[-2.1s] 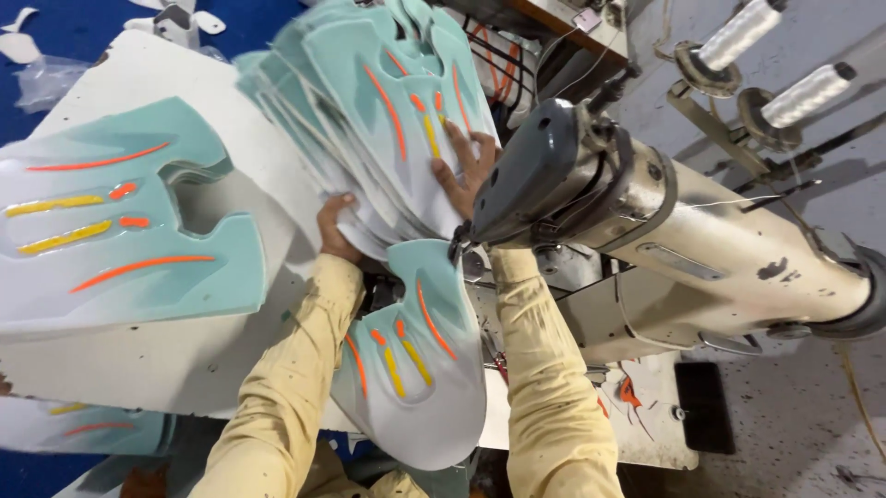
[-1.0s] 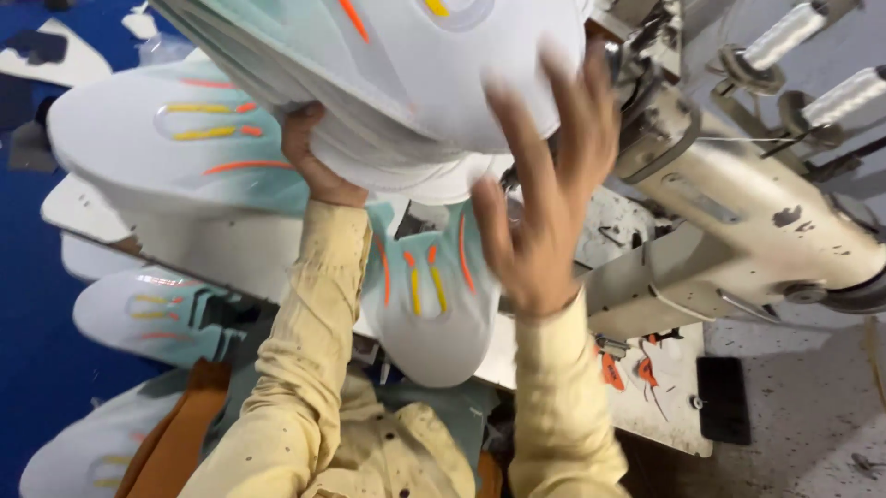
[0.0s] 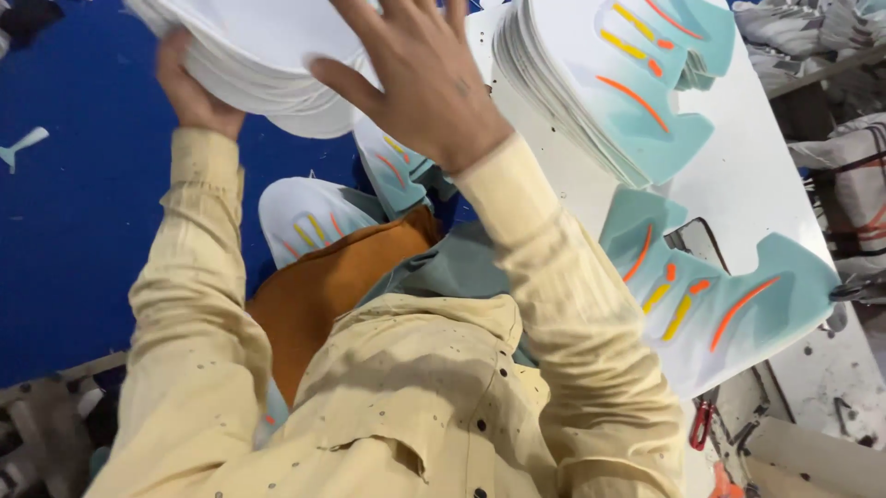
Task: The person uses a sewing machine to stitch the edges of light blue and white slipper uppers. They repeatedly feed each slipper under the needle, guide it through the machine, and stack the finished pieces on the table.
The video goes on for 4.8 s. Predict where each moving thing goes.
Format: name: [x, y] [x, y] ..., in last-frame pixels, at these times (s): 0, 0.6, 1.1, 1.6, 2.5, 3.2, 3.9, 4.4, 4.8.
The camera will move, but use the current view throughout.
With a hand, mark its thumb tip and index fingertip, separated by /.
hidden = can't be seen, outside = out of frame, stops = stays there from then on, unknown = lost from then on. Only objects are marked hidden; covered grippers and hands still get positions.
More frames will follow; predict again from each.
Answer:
stack of stitched slipper uppers: [270, 55] [702, 249] stops
light blue and white slipper upper: [692, 304] [692, 304] [692, 304] [653, 334] [689, 283] [779, 249] [827, 222] [776, 191] [730, 225]
left hand: [176, 54]/[206, 33] [313, 234]/[305, 229] [477, 257]/[477, 259] [560, 321]/[564, 300] [620, 276]/[628, 260] [725, 241]/[726, 217] [771, 213]/[767, 188] [733, 245]/[725, 227] [656, 243]/[659, 231]

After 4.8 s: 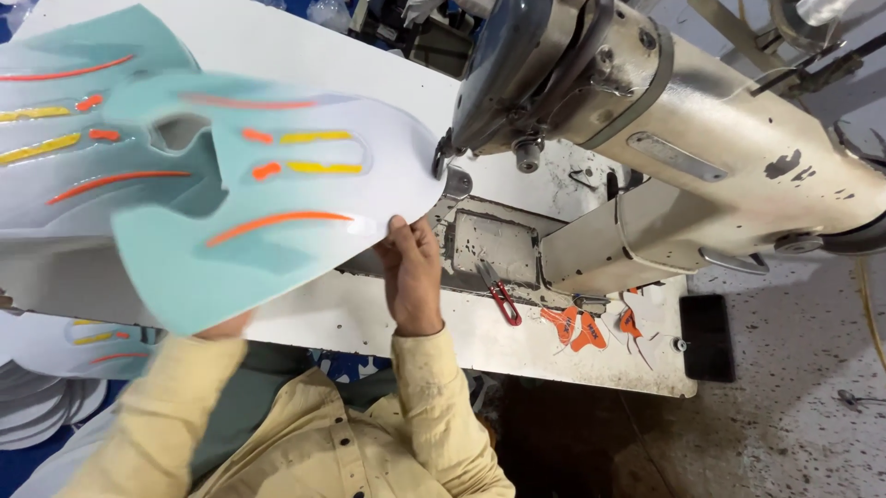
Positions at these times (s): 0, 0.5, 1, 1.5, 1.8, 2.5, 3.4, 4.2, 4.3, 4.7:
light blue and white slipper upper: [291, 173] [321, 202] [335, 178] [359, 139] [365, 108] [366, 90] [387, 131] stops
light blue and white slipper upper: [62, 136] [62, 136] [62, 136] [62, 136] [62, 136] [62, 136] [122, 201] [337, 322] [337, 319] [329, 298]
stack of unstitched slipper uppers: [69, 159] [69, 159] [69, 159] [69, 159] [69, 159] [69, 159] [121, 218] [82, 245] stops
left hand: [255, 245]/[267, 217] [336, 311]/[314, 241] [369, 262]/[334, 207] [390, 198]/[352, 138] [400, 175]/[363, 117] [395, 146]/[354, 100] [98, 207]/outside [304, 382]/[302, 348] [305, 380]/[301, 346] [297, 356]/[293, 326]
right hand: [398, 218]/[390, 214] [429, 208]/[410, 202] [430, 213]/[409, 215] [422, 230]/[402, 227] [433, 218]/[409, 224] [658, 262]/[711, 248] [261, 283]/[267, 233] [454, 225]/[436, 227] [452, 216]/[434, 220] [447, 209]/[433, 222]

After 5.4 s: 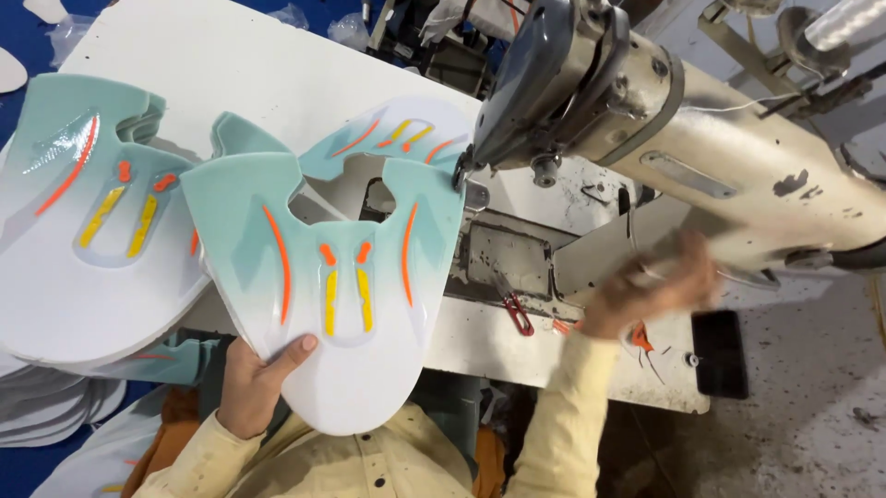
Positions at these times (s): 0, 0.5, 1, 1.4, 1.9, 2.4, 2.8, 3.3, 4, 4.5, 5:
light blue and white slipper upper: [399, 136] [399, 141] [461, 130] stops
light blue and white slipper upper: [343, 290] [358, 290] [353, 305] [345, 311] [336, 272] [351, 216] [368, 170] [373, 131] [323, 146] [346, 223] [356, 197]
left hand: [310, 344]/[308, 323] [332, 344]/[327, 317] [318, 365]/[310, 334] [316, 359]/[315, 335] [297, 307]/[297, 291] [314, 245]/[307, 224] [333, 201]/[321, 176] [346, 156]/[332, 133] [357, 234]/[349, 221] [309, 342]/[303, 272] [383, 296]/[349, 242]
right hand: [640, 233]/[673, 230] [471, 165]/[459, 163] [487, 182]/[484, 184] [451, 249]/[432, 260] [452, 218]/[435, 238] [435, 262]/[413, 258] [448, 223]/[426, 230] [436, 230]/[410, 235] [429, 224]/[415, 227] [449, 228]/[432, 221] [447, 231]/[429, 226]

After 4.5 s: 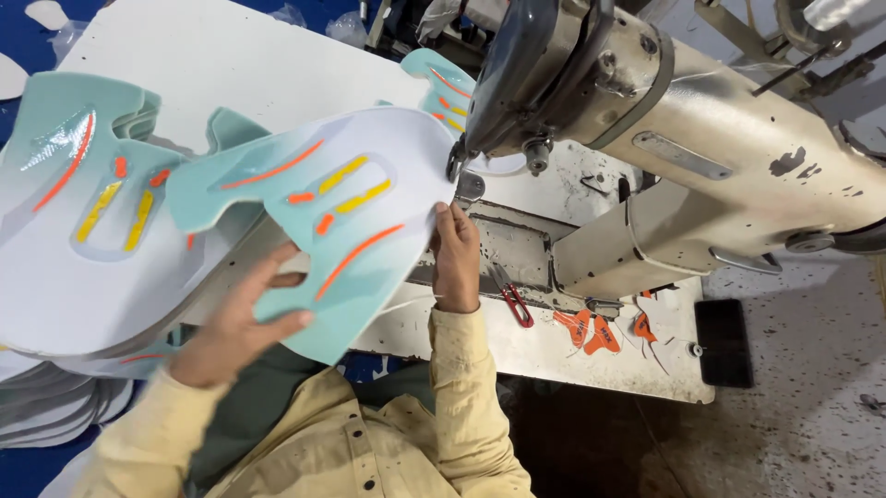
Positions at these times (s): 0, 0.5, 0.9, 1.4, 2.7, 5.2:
light blue and white slipper upper: [339, 201] [349, 174] [371, 135] [383, 101] [415, 102] [415, 102]
light blue and white slipper upper: [113, 214] [113, 214] [113, 214] [113, 214] [140, 192] [385, 206]
left hand: [304, 318]/[297, 250] [378, 273]/[343, 219] [391, 222]/[354, 169] [416, 161]/[379, 111] [115, 261]/[48, 252] [383, 292]/[363, 238]
right hand: [443, 206]/[426, 199] [441, 209]/[423, 205] [440, 215]/[423, 226] [506, 219]/[504, 208] [395, 287]/[379, 277] [642, 216]/[651, 195]

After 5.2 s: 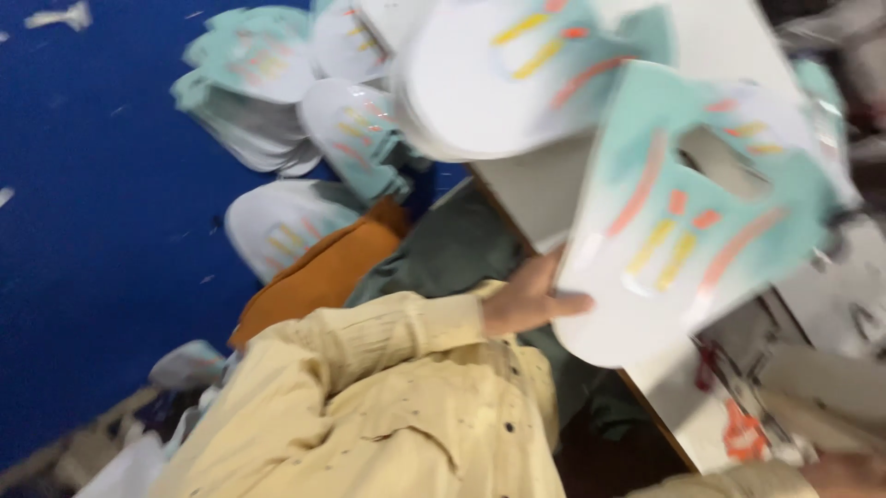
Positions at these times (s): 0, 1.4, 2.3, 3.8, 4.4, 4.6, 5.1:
light blue and white slipper upper: [671, 235] [537, 242] [579, 184] [427, 110] [437, 125] stops
left hand: [591, 304]/[599, 239] [500, 294]/[504, 258] [587, 196]/[588, 170] [402, 112]/[387, 86] [564, 328]/[564, 323] [560, 328]/[557, 323] [561, 332]/[556, 327]
right hand: outside [729, 219]/[731, 211] [706, 254]/[676, 239] outside [770, 249]/[751, 255] [769, 268]/[759, 260] [804, 277]/[822, 266]

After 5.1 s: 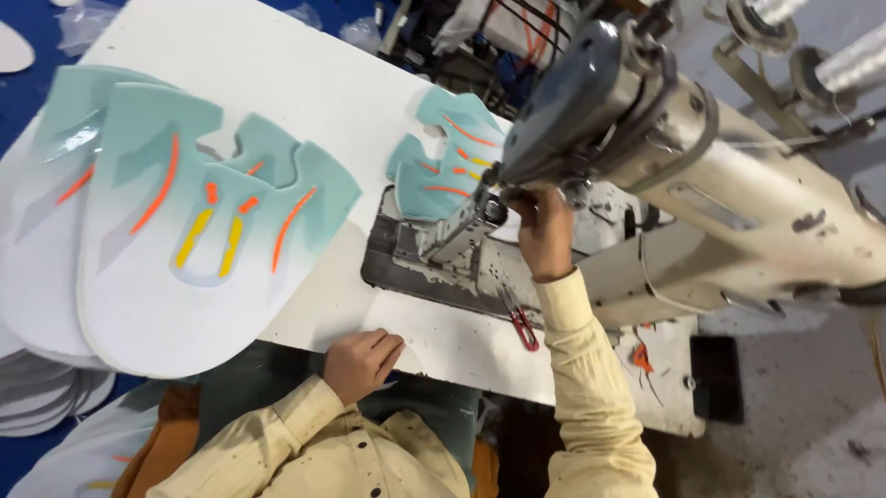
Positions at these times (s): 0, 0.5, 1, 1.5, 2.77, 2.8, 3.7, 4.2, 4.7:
right hand: [517, 199]/[519, 187] [527, 196]/[529, 180] [511, 192]/[497, 193] [507, 189]/[499, 192] [633, 301]/[618, 298] [654, 298]/[643, 294] [671, 269]/[656, 266] [668, 263]/[657, 254] [662, 263]/[655, 255]

